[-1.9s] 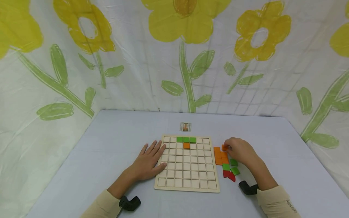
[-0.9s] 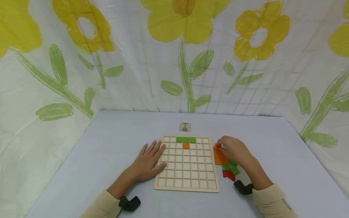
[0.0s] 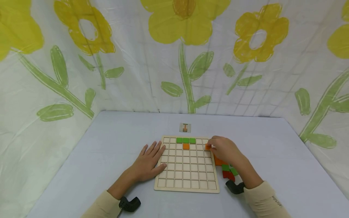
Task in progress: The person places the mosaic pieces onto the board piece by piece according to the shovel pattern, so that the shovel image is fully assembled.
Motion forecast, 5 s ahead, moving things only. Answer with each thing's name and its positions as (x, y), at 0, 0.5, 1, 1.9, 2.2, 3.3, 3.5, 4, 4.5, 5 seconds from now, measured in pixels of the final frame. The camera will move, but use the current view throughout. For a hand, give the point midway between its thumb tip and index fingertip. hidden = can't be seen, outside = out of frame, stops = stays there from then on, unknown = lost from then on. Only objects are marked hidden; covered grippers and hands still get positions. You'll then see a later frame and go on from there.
orange square tile: (208, 147) (203, 147) (199, 148) (191, 152) (189, 152) stops
right hand: (206, 149) (201, 149) (197, 150) (189, 155) (188, 155) (185, 155) (186, 156) (198, 153) (215, 150) (215, 151)

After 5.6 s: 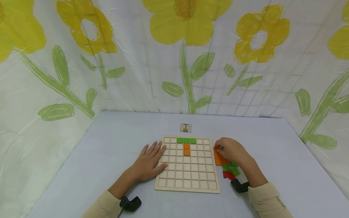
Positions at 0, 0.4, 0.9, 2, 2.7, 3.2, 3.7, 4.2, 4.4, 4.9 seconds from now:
orange square tile: (216, 149) (216, 148) (216, 148) (208, 151) (205, 152) (200, 154) (196, 155) (192, 157) (190, 158) (188, 159)
right hand: (214, 150) (214, 150) (214, 150) (206, 153) (202, 155) (198, 156) (194, 157) (190, 159) (189, 160) (187, 162)

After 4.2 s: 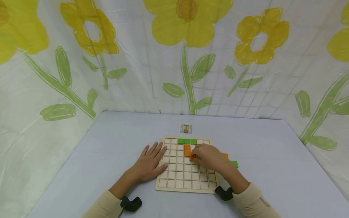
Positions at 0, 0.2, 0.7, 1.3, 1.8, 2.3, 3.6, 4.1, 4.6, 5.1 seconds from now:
orange square tile: (225, 156) (225, 156) (225, 156) (225, 156) (225, 156) hidden (224, 156) (223, 155) (220, 155) (214, 156)
right hand: (190, 160) (189, 161) (188, 163) (185, 163) (190, 165) (208, 158) (220, 156) (219, 156) (217, 156) (212, 159)

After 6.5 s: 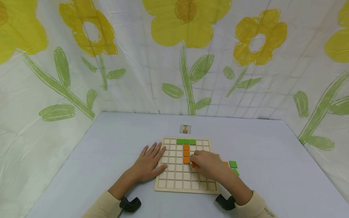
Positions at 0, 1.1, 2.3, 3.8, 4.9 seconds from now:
orange square tile: (195, 165) (187, 169) stops
right hand: (192, 167) (185, 173) (184, 172) (214, 157) (214, 157)

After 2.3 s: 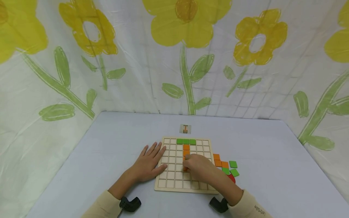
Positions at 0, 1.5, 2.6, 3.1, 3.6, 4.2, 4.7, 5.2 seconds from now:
orange square tile: (216, 157) (216, 157) (216, 155) (209, 157) (202, 161) (194, 163) (188, 165) (183, 168)
right hand: (184, 172) (214, 156) (214, 157) (206, 160) (200, 163) (192, 166) (187, 168) (181, 170)

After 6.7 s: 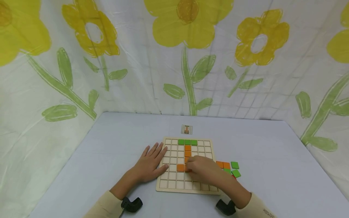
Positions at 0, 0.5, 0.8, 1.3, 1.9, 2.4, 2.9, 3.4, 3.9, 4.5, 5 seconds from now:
orange square tile: (220, 164) (220, 164) (220, 164) (219, 163) (219, 162) (212, 164) (205, 167) (199, 169) (195, 169) stops
right hand: (187, 174) (209, 165) (216, 165) (216, 164) (216, 163) (208, 167) (202, 169) (196, 171) (193, 173) (216, 163) (223, 166)

